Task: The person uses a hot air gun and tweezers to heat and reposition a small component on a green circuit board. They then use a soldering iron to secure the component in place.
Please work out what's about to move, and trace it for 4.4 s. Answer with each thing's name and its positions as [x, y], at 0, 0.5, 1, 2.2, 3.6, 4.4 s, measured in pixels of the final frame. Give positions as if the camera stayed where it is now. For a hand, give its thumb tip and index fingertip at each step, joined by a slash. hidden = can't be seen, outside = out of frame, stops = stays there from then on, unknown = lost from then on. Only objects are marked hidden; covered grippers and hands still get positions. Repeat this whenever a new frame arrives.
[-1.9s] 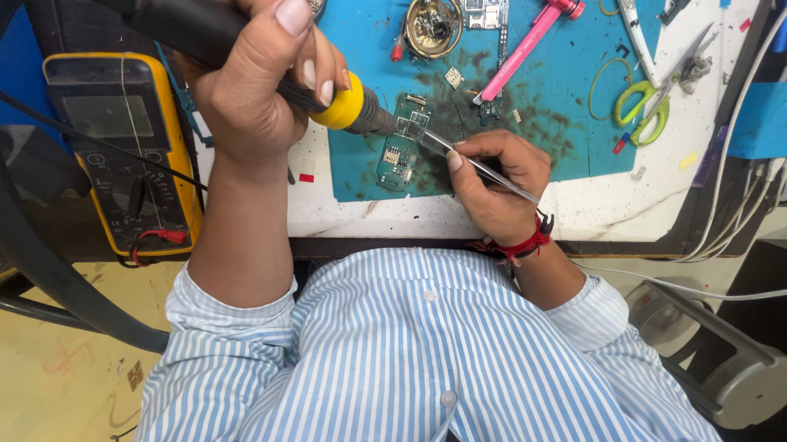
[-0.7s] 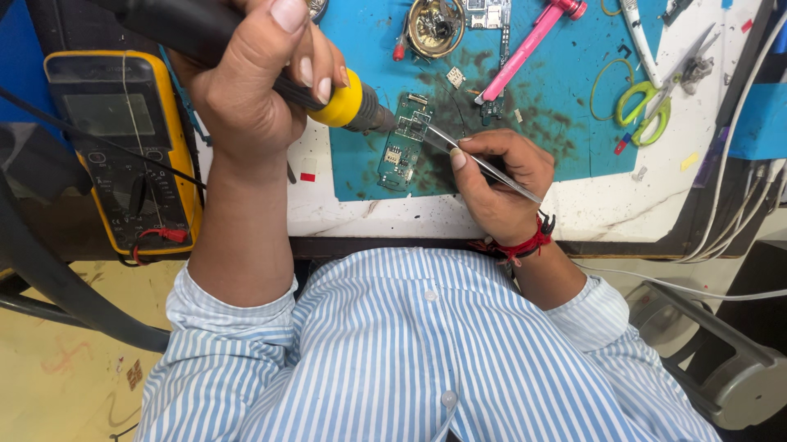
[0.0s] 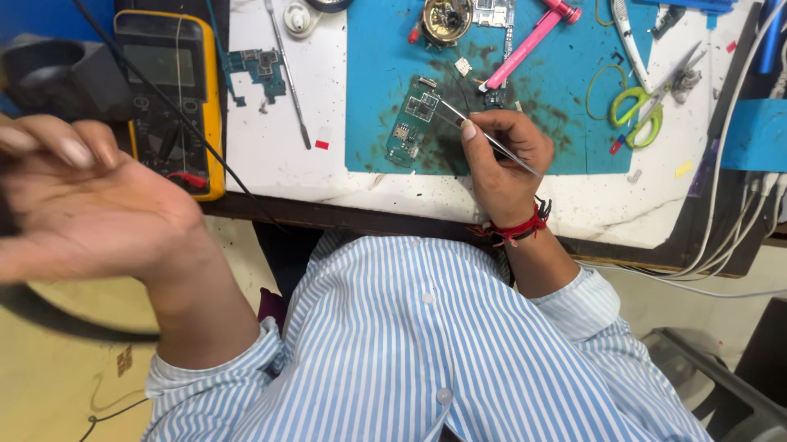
black and yellow hot air gun: [146, 123] [51, 117] [77, 119] stops
metal tweezers: [487, 136] [491, 134] [486, 129] [481, 132] [481, 132] [486, 118]
narrow green circuit board: [413, 122] [413, 122] [413, 122] [404, 104] stops
left hand: outside/[35, 159] [26, 192]/[123, 160] [392, 165]/[371, 133] [402, 138]/[388, 89] [404, 138]/[390, 90] [429, 162]/[383, 100]
right hand: [469, 124]/[473, 119] [471, 123]/[475, 120] [472, 120]/[477, 107] [461, 120]/[468, 114] [462, 121]/[469, 115] [475, 116]/[483, 102]

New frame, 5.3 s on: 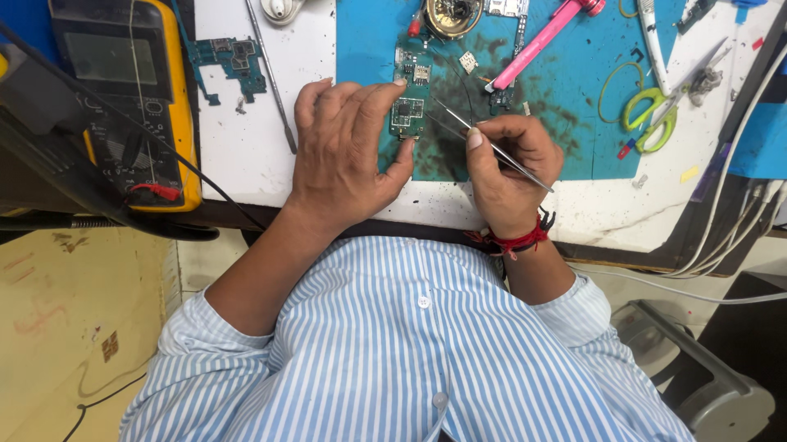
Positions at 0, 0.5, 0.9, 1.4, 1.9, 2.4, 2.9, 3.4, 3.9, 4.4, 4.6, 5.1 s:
black and yellow hot air gun: [27, 142] [27, 142] [27, 142] [19, 119] [371, 196] [280, 201] [256, 114] [278, 117] [285, 120] stops
metal tweezers: [493, 146] [491, 146] [500, 140] [512, 136] [375, 150] [318, 194] [502, 157] [488, 149] stops
left hand: [409, 143]/[395, 83] [410, 143]/[396, 83] [361, 180]/[336, 150] [94, 186]/[50, 168] [353, 238]/[316, 204] [233, 254]/[204, 177] [244, 45]/[249, 67] [264, 62]/[276, 90] [275, 63]/[279, 80] stops
right hand: [477, 131]/[485, 129] [476, 131]/[482, 128] [490, 127]/[495, 120] [532, 142]/[499, 120] [368, 179]/[358, 161] [310, 229]/[303, 205] [484, 149]/[490, 123] [466, 140]/[476, 124] stops

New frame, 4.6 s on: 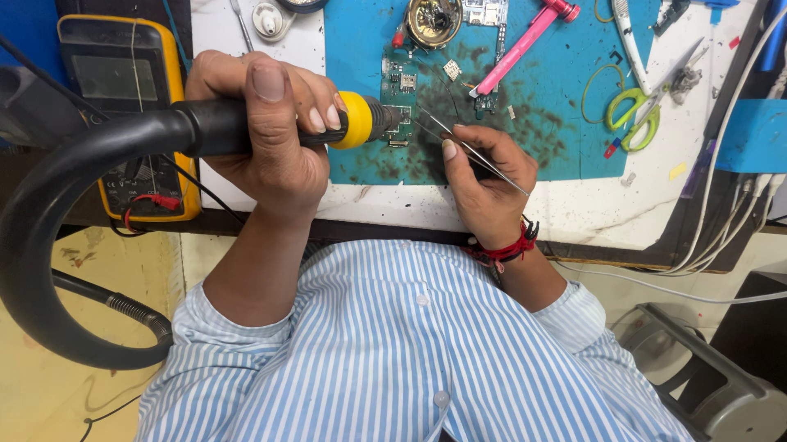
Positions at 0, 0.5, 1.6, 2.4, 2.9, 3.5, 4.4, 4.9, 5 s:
black and yellow hot air gun: [273, 123] [274, 122] [276, 124] [274, 128] [246, 158] [131, 158] [31, 158] stops
left hand: [264, 72]/[267, 93] [266, 72]/[268, 89] [264, 72]/[271, 92] [261, 80]/[266, 100] [214, 127]/[224, 131] outside [286, 184]/[285, 177] [396, 157]/[376, 114] [396, 158]/[376, 115]

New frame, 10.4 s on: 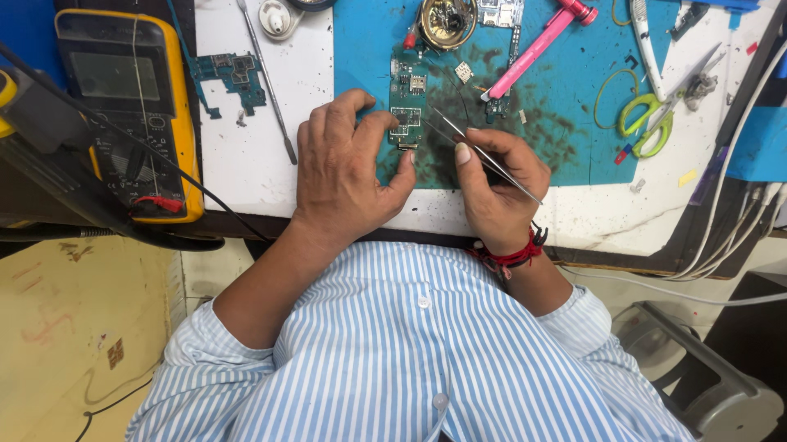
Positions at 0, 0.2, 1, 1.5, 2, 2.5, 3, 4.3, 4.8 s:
left hand: [407, 160]/[386, 121] [406, 159]/[386, 120] [406, 160]/[388, 122] [406, 159]/[388, 122] [405, 160]/[387, 123] [410, 153]/[389, 99] [391, 146]/[380, 90] [395, 145]/[379, 107] [393, 144]/[379, 105]
right hand: [464, 147]/[472, 134] [462, 147]/[469, 135] [462, 147]/[471, 133] [462, 147]/[471, 134] [460, 147]/[468, 134] [468, 148]/[476, 132] [453, 152]/[463, 137] stops

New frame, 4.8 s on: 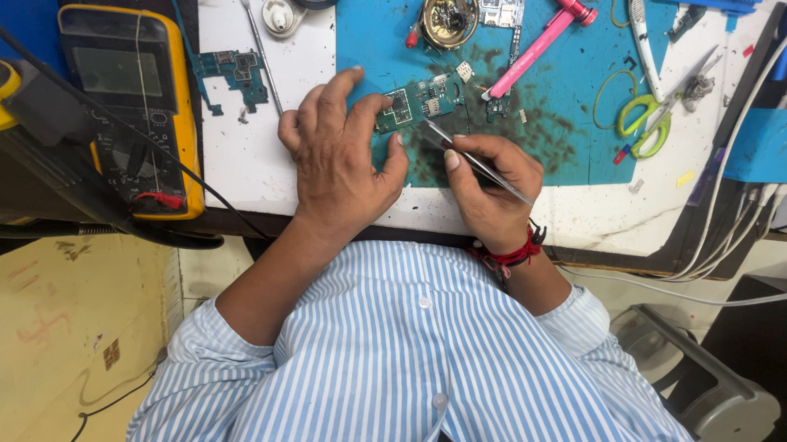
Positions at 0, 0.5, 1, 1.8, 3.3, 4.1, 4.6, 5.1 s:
metal tweezers: [480, 165] [484, 155] [483, 159] [482, 159] [448, 143] [492, 161] [462, 157] [462, 158]
narrow green circuit board: [416, 104] [416, 104] [418, 103] [417, 104] [409, 106] [406, 79] stops
round tin of flux paste: [315, 1] [315, 1] [315, 1] [315, 1] [315, 1] [387, 107] [397, 116] [397, 116]
left hand: [394, 142]/[381, 103] [402, 145]/[388, 112] [400, 147]/[391, 107] [400, 145]/[392, 110] [397, 151]/[384, 112] [398, 138]/[350, 72] [408, 150]/[364, 86] [409, 150]/[365, 87]
right hand: [452, 153]/[458, 137] [462, 146]/[470, 134] [457, 148]/[465, 137] [458, 149]/[464, 137] [433, 160]/[433, 131] [464, 152]/[479, 129] [436, 146]/[441, 130] [434, 146]/[438, 129]

